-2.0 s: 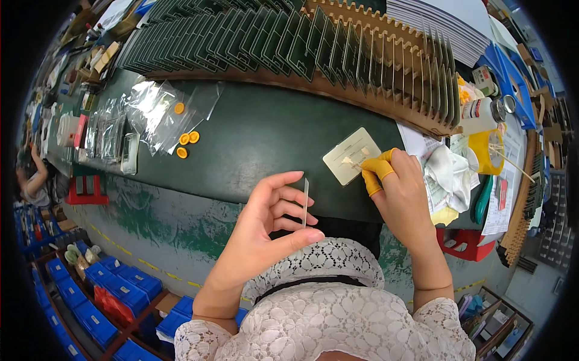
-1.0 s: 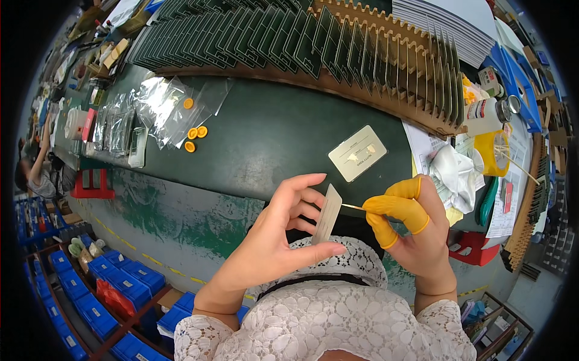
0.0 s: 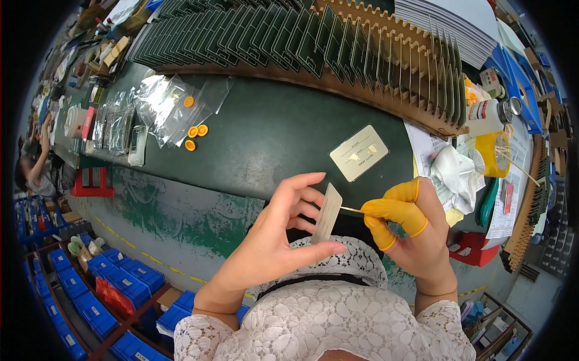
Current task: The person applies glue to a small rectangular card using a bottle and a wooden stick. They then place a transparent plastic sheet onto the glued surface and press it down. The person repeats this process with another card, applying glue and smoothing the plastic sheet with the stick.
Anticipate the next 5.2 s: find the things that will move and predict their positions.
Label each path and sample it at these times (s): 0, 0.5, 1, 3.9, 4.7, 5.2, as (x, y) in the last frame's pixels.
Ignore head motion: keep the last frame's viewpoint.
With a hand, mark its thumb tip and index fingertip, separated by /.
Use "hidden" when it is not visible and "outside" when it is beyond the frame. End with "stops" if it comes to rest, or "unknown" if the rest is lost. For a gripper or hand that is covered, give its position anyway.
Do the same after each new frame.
short wooden toothpick: (353, 210) (354, 207) (353, 205) (350, 201) stops

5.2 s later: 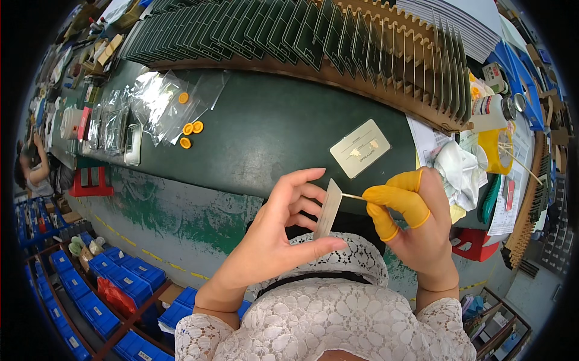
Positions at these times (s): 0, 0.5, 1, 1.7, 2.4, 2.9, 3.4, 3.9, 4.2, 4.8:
green and cream rectangular card: (328, 209) (327, 208) (333, 208) (330, 211) (320, 199) (303, 191) (303, 193) (314, 199) (325, 204) (325, 204)
short wooden toothpick: (354, 197) (354, 202) (357, 195) (374, 179) (351, 225) (368, 162) (363, 159) (365, 164) (352, 214) (346, 218)
left hand: (336, 247)/(321, 171) (335, 246)/(320, 169) (333, 236)/(333, 180) (336, 254)/(334, 180) (328, 217)/(327, 164) (318, 213)/(298, 155) (318, 211)/(300, 158) (324, 214)/(319, 164) (327, 218)/(332, 170) (328, 220)/(332, 171)
right hand: (371, 206)/(376, 190) (371, 210)/(377, 194) (374, 204)/(380, 190) (379, 200)/(386, 175) (363, 229)/(372, 216) (379, 177)/(385, 162) (378, 174)/(388, 167) (375, 181)/(382, 166) (362, 224)/(371, 203) (359, 226)/(368, 209)

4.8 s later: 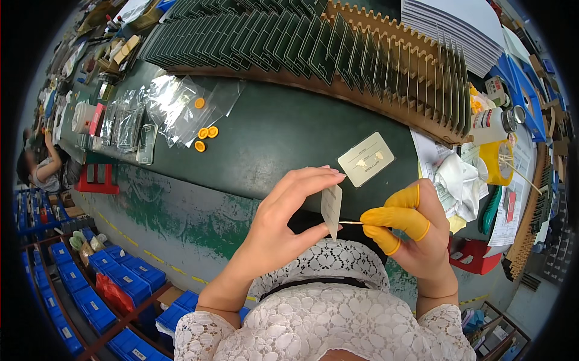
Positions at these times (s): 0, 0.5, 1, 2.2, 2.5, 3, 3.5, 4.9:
short wooden toothpick: (351, 223) (350, 229) stops

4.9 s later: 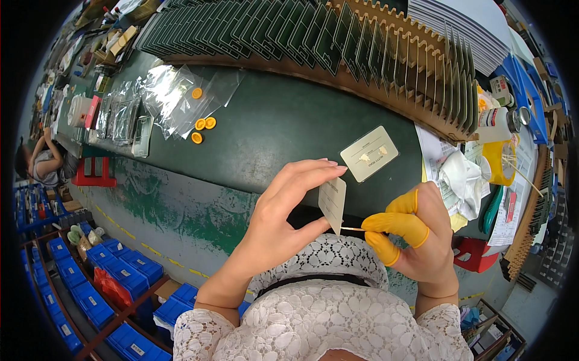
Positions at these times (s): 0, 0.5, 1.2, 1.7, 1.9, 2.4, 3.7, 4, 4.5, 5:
green and cream rectangular card: hidden (332, 203) (320, 194) (293, 184) (297, 180) (302, 177) (311, 184) (313, 191) (303, 192) (302, 192)
short wooden toothpick: (352, 229) (352, 231) (376, 166) hidden hidden hidden hidden hidden (428, 182) (427, 180)
long wooden stick: (524, 178) (524, 178) (524, 178) (524, 178) (524, 178) (520, 170) (514, 175) (472, 178) (443, 170) (438, 166)
right hand: (364, 235)/(376, 219) (363, 235)/(375, 220) (386, 176)/(394, 165) (458, 174)/(466, 166) (515, 205)/(521, 199) (525, 171)/(526, 165) (527, 207)/(529, 193) (505, 198)/(507, 186) (431, 189)/(442, 178) (429, 186)/(441, 175)

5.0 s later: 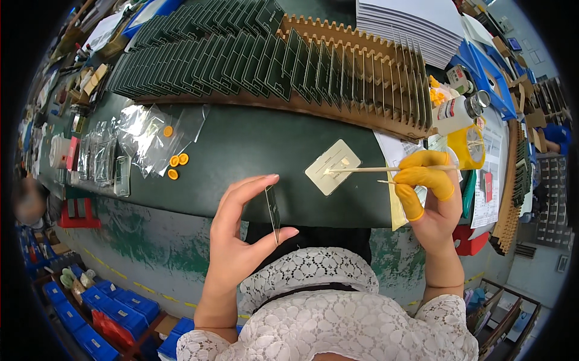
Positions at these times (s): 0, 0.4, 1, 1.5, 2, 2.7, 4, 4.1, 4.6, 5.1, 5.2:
green and cream rectangular card: (273, 213) (273, 213) (288, 203) (286, 204) (285, 209) (279, 207) (309, 213) stops
short wooden toothpick: (387, 182) hidden hidden hidden (365, 189) (339, 175) (332, 230) stops
long wooden stick: (391, 169) (412, 167) (503, 168) (492, 156) stops
left hand: (295, 232)/(272, 182) (295, 233)/(273, 182) (312, 231)/(288, 173) (310, 230)/(286, 174) (307, 230)/(286, 176) (300, 227)/(279, 176) (315, 229)/(312, 182) stops
right hand: (391, 188)/(400, 176) (422, 183)/(434, 170) (520, 190)/(522, 183) (498, 171)/(497, 162) (377, 198)/(385, 189) (354, 190)/(360, 177) (342, 236)/(353, 219) stops

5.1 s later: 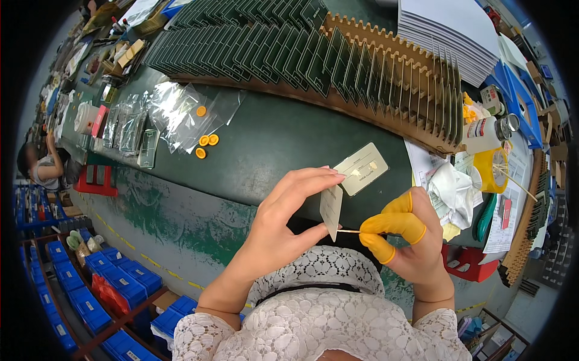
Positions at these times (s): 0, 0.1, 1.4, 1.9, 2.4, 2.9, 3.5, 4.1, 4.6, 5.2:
green and cream rectangular card: (331, 210) (331, 210) (331, 211) (333, 212) (333, 212) (333, 212) (333, 213) (333, 213) (331, 214) (315, 202)
short wooden toothpick: (349, 232) (349, 233) (349, 233) (353, 226) (352, 230) (353, 228) (355, 225) (352, 223) (351, 220) (365, 181)
right hand: (361, 238)/(372, 224) (361, 239)/(372, 225) (358, 240)/(371, 224) (361, 235)/(374, 220) (360, 236)/(375, 222) (361, 236)/(374, 220) (362, 233)/(377, 218) (362, 228)/(375, 214) (361, 229)/(374, 214) (379, 196)/(387, 187)

